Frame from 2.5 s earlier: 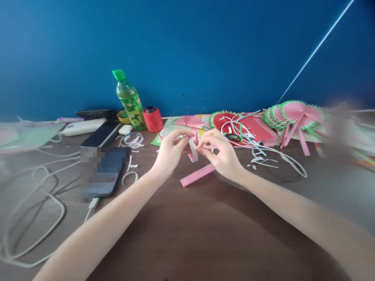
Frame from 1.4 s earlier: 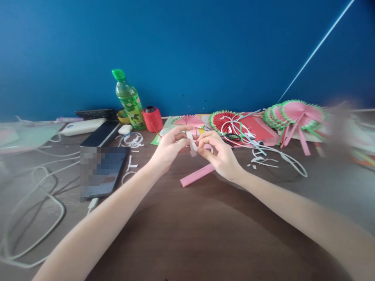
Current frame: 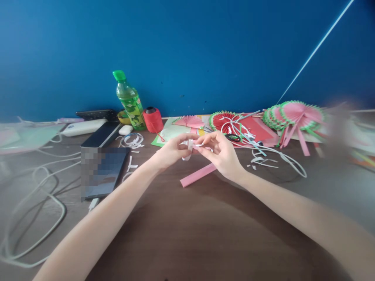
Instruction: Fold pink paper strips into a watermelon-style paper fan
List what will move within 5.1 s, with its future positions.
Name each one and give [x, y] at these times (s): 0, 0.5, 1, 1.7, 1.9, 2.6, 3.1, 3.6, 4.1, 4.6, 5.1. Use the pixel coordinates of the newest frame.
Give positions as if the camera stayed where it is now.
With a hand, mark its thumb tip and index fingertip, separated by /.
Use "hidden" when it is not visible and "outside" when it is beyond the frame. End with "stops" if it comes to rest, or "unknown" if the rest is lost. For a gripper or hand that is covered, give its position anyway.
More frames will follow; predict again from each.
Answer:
white double-sided tape roll: [188, 150] [190, 152] [189, 153] [185, 145] [173, 149] [169, 150] stops
short piece of white tape: hidden hidden hidden [201, 147] [200, 154] [200, 166] [199, 172] [195, 176] stops
left hand: [194, 153]/[201, 139] [195, 152]/[207, 137] [195, 151]/[207, 134] [186, 151]/[194, 138] [178, 155]/[184, 148] [193, 175]/[194, 178] [195, 178]/[193, 179] [193, 187]/[190, 179] [187, 178]/[190, 176] [189, 179]/[190, 176] [192, 182]/[191, 176]
right hand: [199, 148]/[207, 145] [201, 145]/[212, 137] [204, 144]/[213, 135] [208, 140]/[208, 136] [202, 147]/[205, 145] [197, 162]/[203, 159] [198, 169]/[207, 163] [196, 172]/[204, 172] [199, 174]/[204, 175] stops

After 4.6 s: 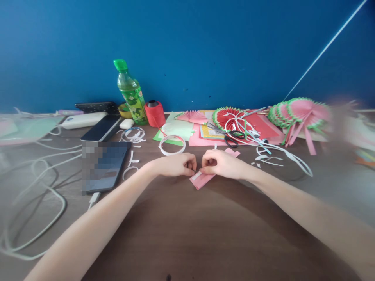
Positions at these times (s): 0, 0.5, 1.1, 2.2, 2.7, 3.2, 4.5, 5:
white double-sided tape roll: [172, 145] [172, 145] [172, 145] [172, 145] [178, 143] [189, 144] [193, 148] [190, 142]
short piece of white tape: [197, 176] [198, 175] [198, 175] [197, 171] [190, 171] stops
left hand: [192, 175]/[193, 172] [195, 178]/[194, 172] [195, 179]/[194, 172] [188, 164]/[190, 167] [182, 151]/[178, 152] [193, 153]/[190, 153] [191, 158]/[194, 164] [189, 157]/[193, 163]
right hand: [201, 170]/[206, 172] [201, 171]/[205, 172] [203, 169]/[209, 169] [206, 167]/[208, 165] [203, 147]/[200, 146] [204, 146]/[197, 140] [205, 145]/[212, 146] [209, 141]/[217, 141]

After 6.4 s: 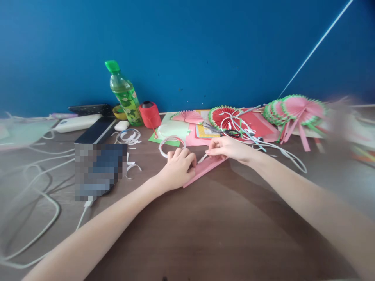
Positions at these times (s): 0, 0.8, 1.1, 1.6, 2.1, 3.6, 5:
white double-sided tape roll: [172, 147] [172, 147] [172, 147] [172, 147] [172, 147] [191, 146] [190, 142]
left hand: [191, 168]/[193, 168] [191, 169]/[198, 165] [192, 169]/[200, 164] [193, 169]/[208, 166] [195, 169]/[205, 169] [198, 156]/[197, 147] [195, 149]/[192, 159]
right hand: [205, 153]/[210, 154] [209, 157]/[214, 158] [208, 157]/[213, 159] [209, 157]/[213, 159] [210, 157]/[217, 159] [200, 150]/[191, 142] [198, 148]/[202, 148]

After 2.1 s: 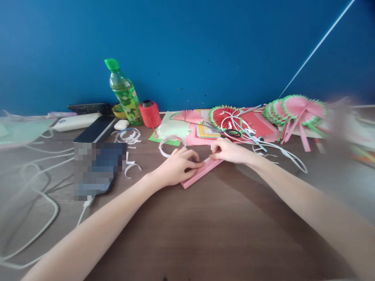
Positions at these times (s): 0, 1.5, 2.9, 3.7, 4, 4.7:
white double-sided tape roll: [173, 146] [191, 146] [191, 142] [192, 144] [194, 148] [189, 143]
left hand: [196, 168]/[205, 168] [199, 155]/[198, 147] [196, 149]/[193, 159] [196, 148]/[194, 159] [197, 147]/[198, 159] [197, 149]/[198, 155]
right hand: [211, 157]/[218, 158] [201, 149]/[191, 141] [199, 147]/[203, 148] [202, 147]/[203, 153] [202, 147]/[203, 155] [199, 146]/[201, 146]

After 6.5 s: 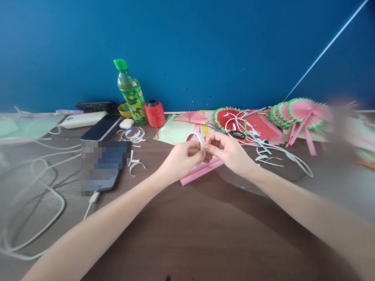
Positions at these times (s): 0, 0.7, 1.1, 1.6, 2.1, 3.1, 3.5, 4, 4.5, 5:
left hand: [203, 154]/[204, 158] [202, 151]/[200, 156] [200, 148]/[196, 159] [201, 150]/[197, 161] [206, 148]/[201, 160] [203, 147]/[201, 160] [201, 150]/[200, 158] [200, 152]/[194, 161] [201, 151]/[196, 161] [200, 145]/[200, 154]
right hand: [201, 146]/[207, 147] [203, 146]/[207, 146] [204, 146]/[206, 148] stops

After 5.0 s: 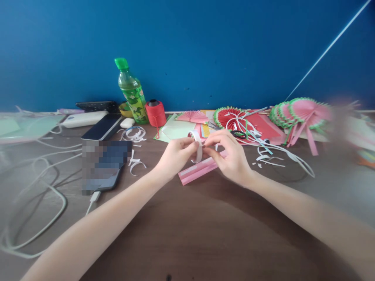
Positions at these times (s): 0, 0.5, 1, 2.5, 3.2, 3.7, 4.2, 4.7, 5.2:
white double-sided tape roll: [196, 147] [195, 147] [193, 150] [194, 149] [169, 139] [176, 146] stops
short piece of white tape: hidden hidden hidden [202, 141] [213, 132] [215, 143] [212, 152] [208, 153] [208, 155]
left hand: [202, 144]/[202, 154] [201, 146]/[202, 157] [199, 141]/[202, 149] [202, 151]/[211, 148] [174, 147]/[177, 146] [204, 169]/[216, 164] [214, 182]/[210, 176] [216, 184]/[210, 180] [214, 184]/[209, 181]
right hand: [207, 148]/[207, 147] [204, 148]/[208, 151] [207, 144]/[209, 141] [206, 146]/[210, 149] [216, 134]/[220, 133] [214, 141]/[214, 137] [212, 149]/[214, 149] [209, 150]/[210, 150] [208, 151]/[208, 151]

